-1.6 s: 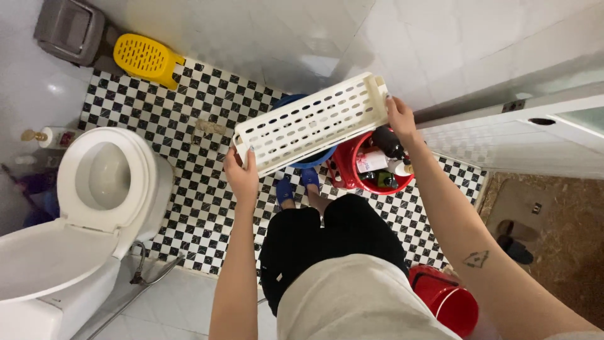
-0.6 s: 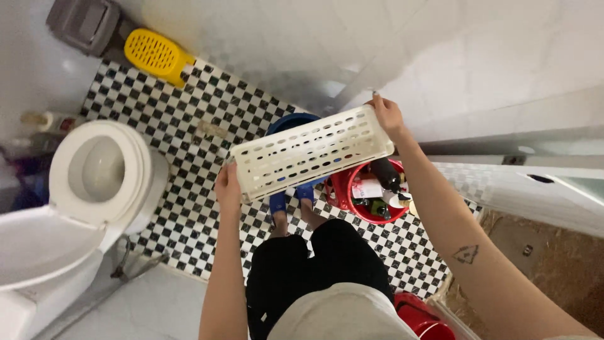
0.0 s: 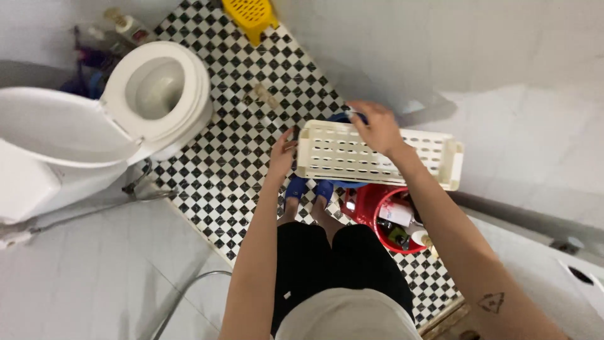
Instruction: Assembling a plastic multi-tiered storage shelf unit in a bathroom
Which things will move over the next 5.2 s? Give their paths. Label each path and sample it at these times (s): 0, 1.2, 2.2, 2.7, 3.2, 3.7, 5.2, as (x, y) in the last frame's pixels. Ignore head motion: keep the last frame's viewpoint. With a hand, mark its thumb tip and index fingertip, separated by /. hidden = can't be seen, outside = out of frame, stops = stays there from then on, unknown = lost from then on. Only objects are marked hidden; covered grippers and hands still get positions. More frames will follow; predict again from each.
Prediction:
cream perforated shelf tray: (379, 155) (365, 146) (357, 146) (360, 157) (367, 157) (374, 151) (396, 168)
left hand: (295, 146)/(293, 129) (301, 137)/(304, 121) (310, 170)/(308, 174) (309, 169)/(309, 176) (306, 170)/(293, 169) (305, 126)/(294, 114) (310, 122)/(302, 117)
right hand: (353, 115)/(350, 103) (312, 116)/(315, 115) (294, 132)/(294, 121) (302, 128)/(305, 122) (299, 131)/(298, 120) (463, 125)/(472, 124) (503, 179)/(492, 171)

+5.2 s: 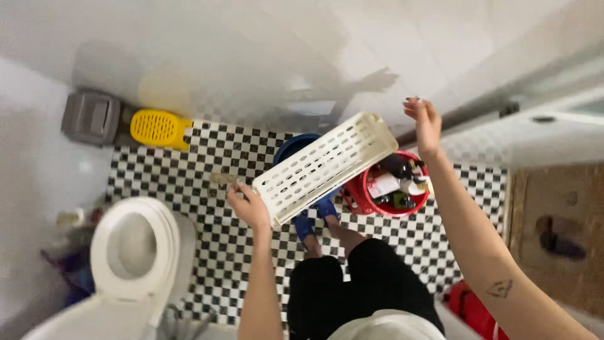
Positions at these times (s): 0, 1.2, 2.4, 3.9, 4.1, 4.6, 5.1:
cream perforated shelf tray: (324, 168) hidden hidden (318, 142) stops
cream slotted side panel: hidden outside outside outside outside (459, 242) (391, 178)
left hand: (242, 184)/(236, 183) (574, 337)/(581, 325) outside outside (596, 292)/(582, 269) (446, 230)/(440, 212) (276, 175)/(296, 169)
right hand: (422, 101)/(411, 101) outside outside outside outside (471, 250)/(456, 231) (396, 192)/(384, 169)

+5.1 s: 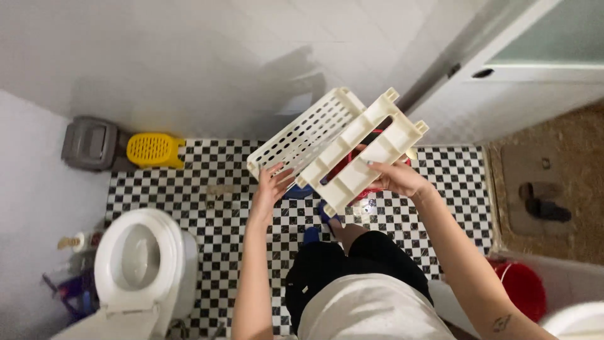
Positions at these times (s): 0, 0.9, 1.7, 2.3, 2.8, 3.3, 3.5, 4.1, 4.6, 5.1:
cream perforated shelf tray: (304, 135) (289, 148) (287, 152) (289, 152) (285, 149) (284, 148) (284, 147) (284, 144) (287, 141) (281, 131)
cream slotted side panel: (361, 153) (377, 66) (361, 66) (357, 77) (357, 83) (349, 79) (344, 79) (343, 75) (346, 71) (344, 60)
left hand: (263, 168)/(282, 163) (244, 181)/(224, 185) (240, 183)/(225, 178) (238, 183)/(225, 177) (237, 181)/(223, 175) (237, 180)/(224, 176) (237, 180)/(223, 174) (237, 179)/(223, 173) (241, 172)/(229, 166) (218, 200)/(228, 196)
right hand: (369, 166)/(358, 150) (372, 85)/(372, 71) (362, 87)/(364, 82) (356, 91)/(358, 81) (353, 95)/(359, 88) (353, 80)/(383, 44) (358, 61)/(359, 38) (352, 53)/(348, 39) (348, 57)/(352, 36) (457, 158)/(479, 144)

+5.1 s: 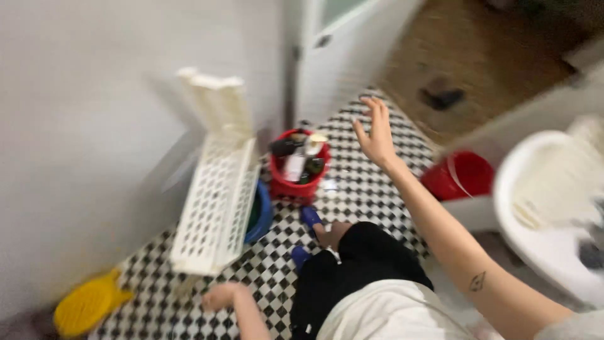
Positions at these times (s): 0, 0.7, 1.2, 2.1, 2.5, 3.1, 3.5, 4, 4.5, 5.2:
cream slotted side panel: hidden outside (602, 203) (454, 125) (296, 173) (142, 310) outside (56, 337) (127, 260) (150, 272)
left hand: (204, 301)/(211, 288) (440, 167)/(438, 162) (436, 179)/(429, 179) (406, 171)/(396, 171) (307, 189)/(294, 177) (173, 311)/(155, 311) (138, 327)/(116, 338) (128, 300)/(107, 314) (165, 268)/(132, 273) (204, 295)/(204, 287)
right hand: (358, 120)/(364, 98) (555, 199)/(578, 204) (587, 231)/(579, 233) (472, 162)/(504, 141) (341, 180)/(351, 178) (214, 270)/(207, 260) (182, 284)/(169, 277) (173, 268)/(135, 259) (148, 248)/(125, 231) (153, 281)/(137, 261)

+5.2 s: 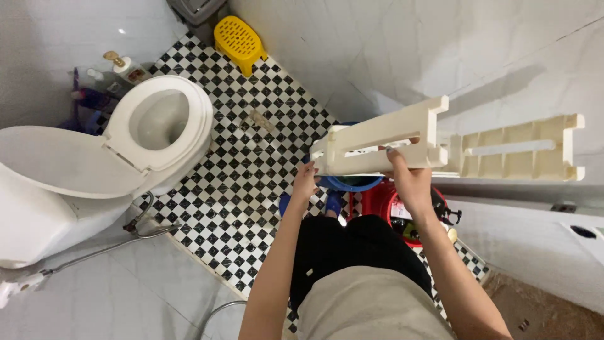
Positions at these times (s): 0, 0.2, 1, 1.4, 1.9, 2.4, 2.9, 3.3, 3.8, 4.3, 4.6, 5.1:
cream perforated shelf tray: hidden hidden (394, 155) (396, 155) (393, 152) (391, 153) (409, 145) stops
cream slotted side panel: (387, 142) (386, 138) (367, 143) (362, 153) (349, 150) (345, 149) (358, 136) stops
left hand: (312, 166)/(313, 162) (321, 162)/(323, 164) (321, 159)/(331, 167) (321, 161)/(331, 172) (311, 140)/(310, 136) (318, 131)/(321, 133) (303, 145)/(302, 145) (303, 202)/(310, 211) (396, 286)/(395, 296) (386, 295)/(381, 302) (361, 280)/(360, 292) (362, 281)/(361, 291)
right hand: (392, 153)/(401, 131) (389, 149)/(401, 124) (361, 152)/(366, 144) (354, 164)/(355, 157) (354, 192)/(368, 152) (341, 175)/(351, 145) (415, 185)/(399, 146) (457, 227)/(508, 226) outside outside outside outside

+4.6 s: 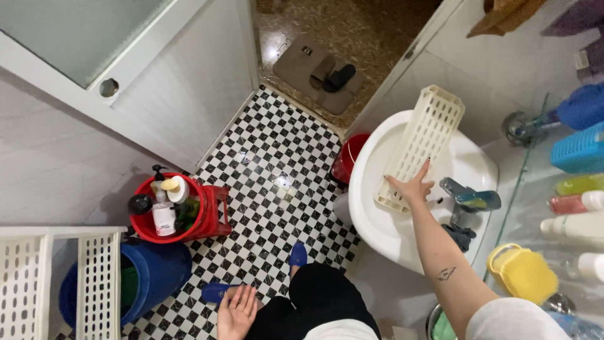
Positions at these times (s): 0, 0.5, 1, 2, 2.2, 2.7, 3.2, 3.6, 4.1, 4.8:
cream perforated shelf tray: (421, 148) (424, 157) (391, 137) (288, 138) (280, 147) (285, 150) (278, 162) (229, 174) (110, 249) outside
left hand: (224, 293)/(242, 285) (227, 288)/(242, 281) (233, 280)/(243, 276) (277, 163)/(269, 149) (280, 170)/(276, 154) (276, 176)/(271, 161) (263, 187)/(258, 175) (197, 211)/(199, 185) (8, 334)/(16, 304) outside
right hand: (388, 178)/(433, 162) (403, 178)/(444, 184) (383, 165)/(385, 159) (275, 197)/(273, 173) (287, 175)/(286, 157) (282, 182)/(290, 165) (267, 184)/(271, 157) (253, 153)/(254, 109) (124, 176)/(116, 154) outside

